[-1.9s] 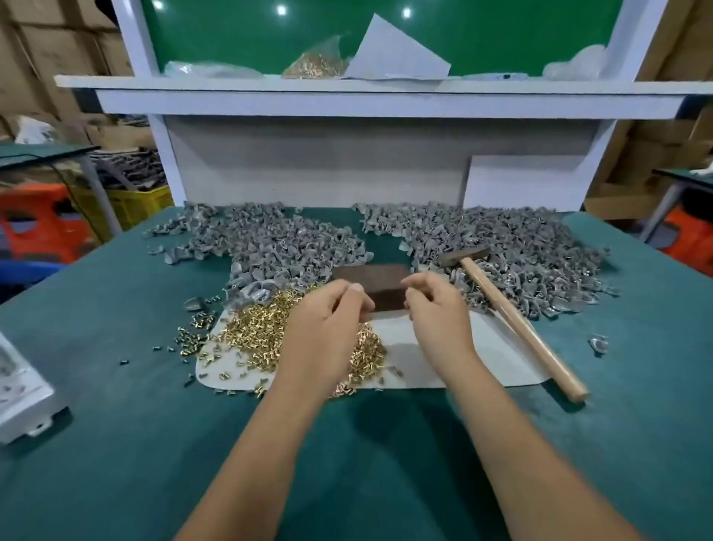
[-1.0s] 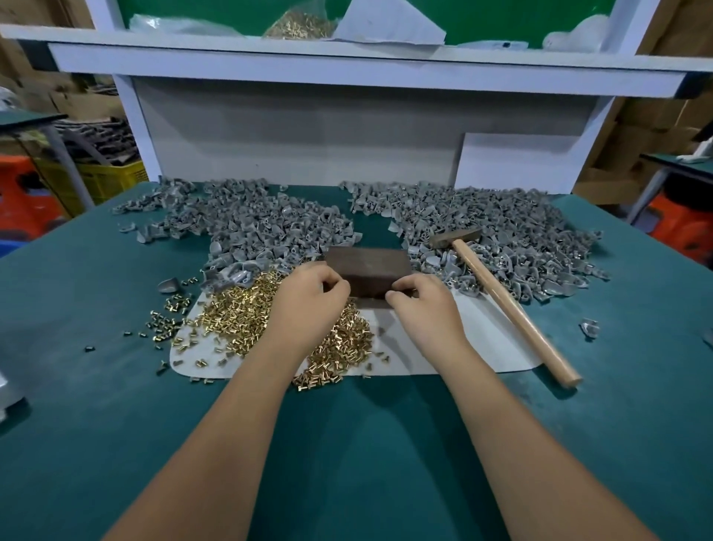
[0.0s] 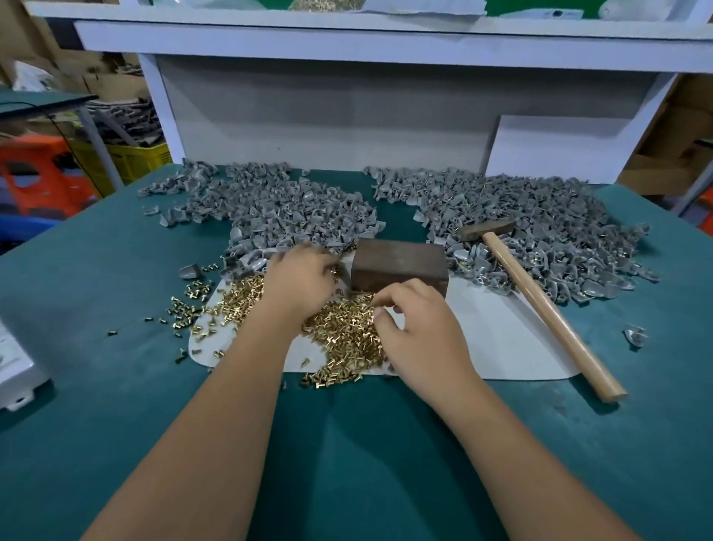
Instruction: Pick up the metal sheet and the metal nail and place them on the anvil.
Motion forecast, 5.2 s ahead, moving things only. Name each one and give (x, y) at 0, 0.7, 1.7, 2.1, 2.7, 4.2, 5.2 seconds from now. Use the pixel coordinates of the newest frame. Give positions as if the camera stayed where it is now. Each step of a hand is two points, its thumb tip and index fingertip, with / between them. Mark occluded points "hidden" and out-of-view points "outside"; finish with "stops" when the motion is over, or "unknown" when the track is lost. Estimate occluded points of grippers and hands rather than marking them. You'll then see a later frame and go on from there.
small gray metal sheet: hidden (350, 258) (382, 252) (381, 251) (391, 252) stops
left hand: (321, 271)/(338, 254) (353, 262)/(354, 241) (396, 247)/(381, 236) (355, 249)/(368, 228) (383, 259)/(390, 243) (385, 256)/(394, 246) (389, 256)/(396, 251)
right hand: (378, 306)/(371, 306) (345, 322)/(358, 312) (394, 273)/(397, 271) (412, 222)/(408, 226) (401, 251)/(394, 236) (413, 246)/(398, 228) (396, 252)/(392, 257)

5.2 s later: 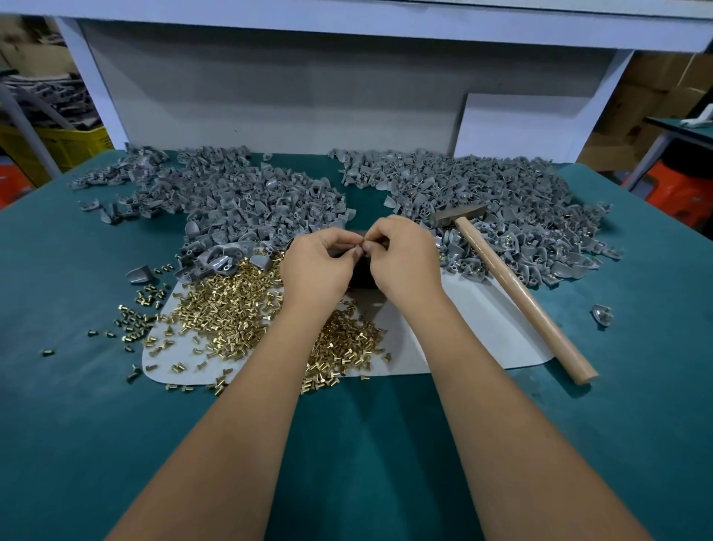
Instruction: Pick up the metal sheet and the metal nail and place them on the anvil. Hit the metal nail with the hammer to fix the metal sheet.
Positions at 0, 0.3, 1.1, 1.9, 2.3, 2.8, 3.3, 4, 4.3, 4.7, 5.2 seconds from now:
wooden-handled hammer: (515, 286) (515, 286) (515, 286) (515, 286) (515, 286) (515, 286) (510, 279) (486, 276) (481, 262) (477, 270) (470, 278)
left hand: (361, 247)/(367, 242) (357, 248)/(364, 232) (357, 248)/(361, 233) (352, 247)/(356, 241) stops
right hand: (368, 242)/(364, 248) (368, 242)/(363, 245) (369, 239)/(360, 239) (366, 239)/(363, 247) (368, 241)/(362, 249) (409, 222)/(406, 208) (500, 276)/(514, 270) (457, 258)/(450, 229) (455, 258)/(440, 208) (449, 263)/(428, 211) (443, 276)/(420, 217)

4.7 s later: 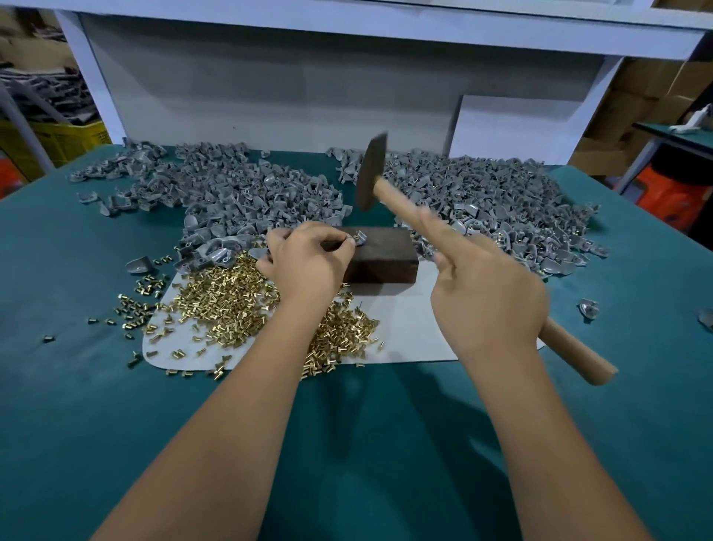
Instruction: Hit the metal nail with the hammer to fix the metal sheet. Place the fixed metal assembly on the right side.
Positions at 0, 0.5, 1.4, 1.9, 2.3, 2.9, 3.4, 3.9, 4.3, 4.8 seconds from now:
wooden-handled hammer: (468, 259) (461, 267) (461, 284) (459, 285) (463, 264) (487, 290) (496, 306) (481, 315) stops
right hand: (442, 255)/(422, 204) (436, 267)/(414, 210) (438, 266)/(416, 205) (436, 269)/(413, 211) (444, 255)/(434, 198) (470, 266)/(465, 231) (480, 287)/(483, 278) (356, 218)/(366, 223) (360, 233)/(362, 239) (366, 235)/(364, 242)

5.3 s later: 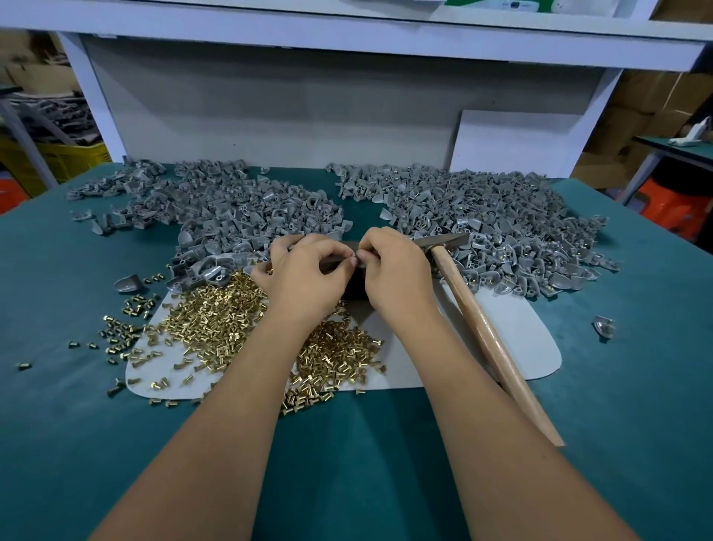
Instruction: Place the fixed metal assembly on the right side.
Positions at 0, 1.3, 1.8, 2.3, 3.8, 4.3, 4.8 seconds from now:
wooden-handled hammer: (490, 336) (494, 327) (489, 277) (482, 307) (504, 308) (515, 330) (513, 347)
small gray metal sheet: (358, 259) (364, 254) (364, 254) (363, 255) (365, 246) (368, 249) (366, 263)
right hand: (366, 250)/(364, 258) (453, 270)/(470, 293) (460, 252)/(476, 257) (448, 276)/(429, 232) (486, 278)/(478, 240) (483, 298)/(481, 292) (403, 249)/(402, 265)

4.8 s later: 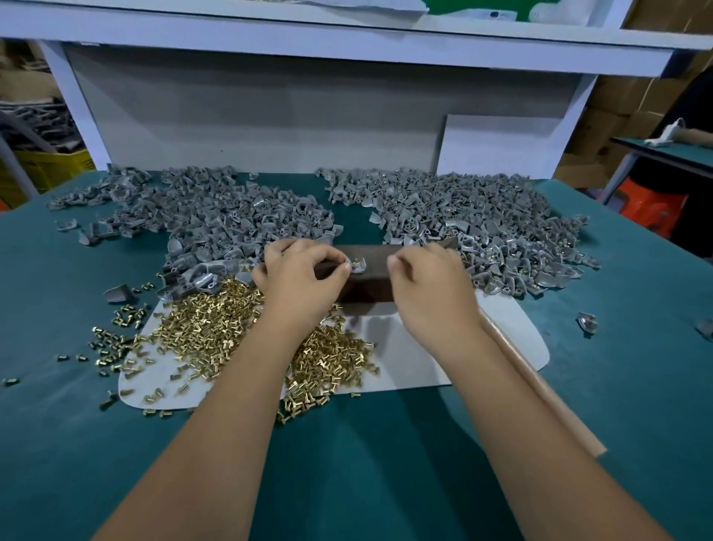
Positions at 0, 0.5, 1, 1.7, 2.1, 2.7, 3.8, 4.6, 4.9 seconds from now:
wooden-handled hammer: (508, 345) (508, 345) (508, 345) (492, 333) (507, 314) (480, 312) (480, 310) (498, 310) (491, 338)
right hand: (393, 252)/(393, 267) (353, 246)/(357, 257) (358, 249)/(360, 261) (463, 299)/(483, 323) (467, 280)/(484, 284) (430, 274)/(421, 236) (431, 278)/(412, 235) (473, 274)/(469, 262) (456, 272)/(468, 279)

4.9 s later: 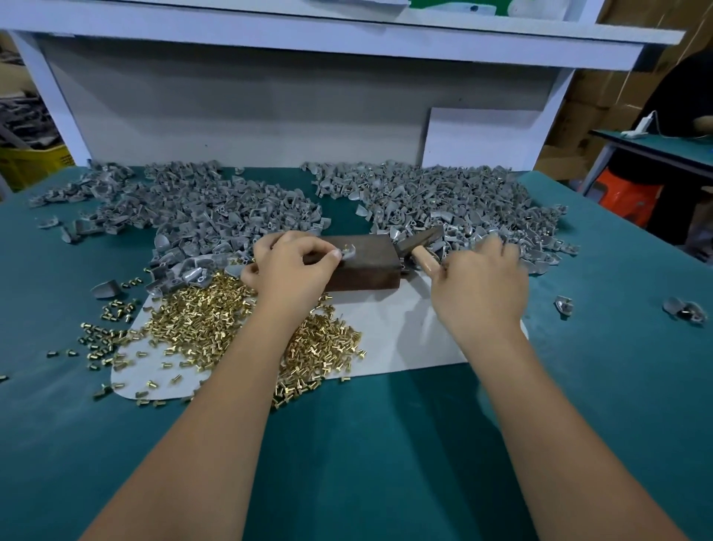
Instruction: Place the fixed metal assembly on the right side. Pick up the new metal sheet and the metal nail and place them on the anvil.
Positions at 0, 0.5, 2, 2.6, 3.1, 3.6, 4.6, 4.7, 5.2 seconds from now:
small gray metal sheet: (346, 253) (402, 197) hidden hidden hidden hidden hidden hidden hidden
small gray metal sheet: hidden hidden (281, 234) (286, 234) (326, 241) (332, 256) (332, 256) (332, 256) (343, 251)
small brass nail: hidden hidden hidden (273, 323) (339, 245) hidden hidden hidden hidden
left hand: (340, 247)/(340, 258) (337, 240)/(344, 228) (269, 229)/(285, 207) (287, 237)/(287, 221) (325, 243)/(324, 225) (311, 247)/(320, 231) (318, 239)/(329, 235) (309, 241)/(326, 227) (342, 250)/(344, 239)
right hand: (441, 259)/(452, 265) (386, 200)/(387, 181) (306, 296)/(307, 294) (276, 326)/(271, 327) (342, 243)/(345, 246) (369, 253)/(358, 242) (360, 258)/(349, 237) (355, 256)/(348, 229) (347, 247)/(347, 229)

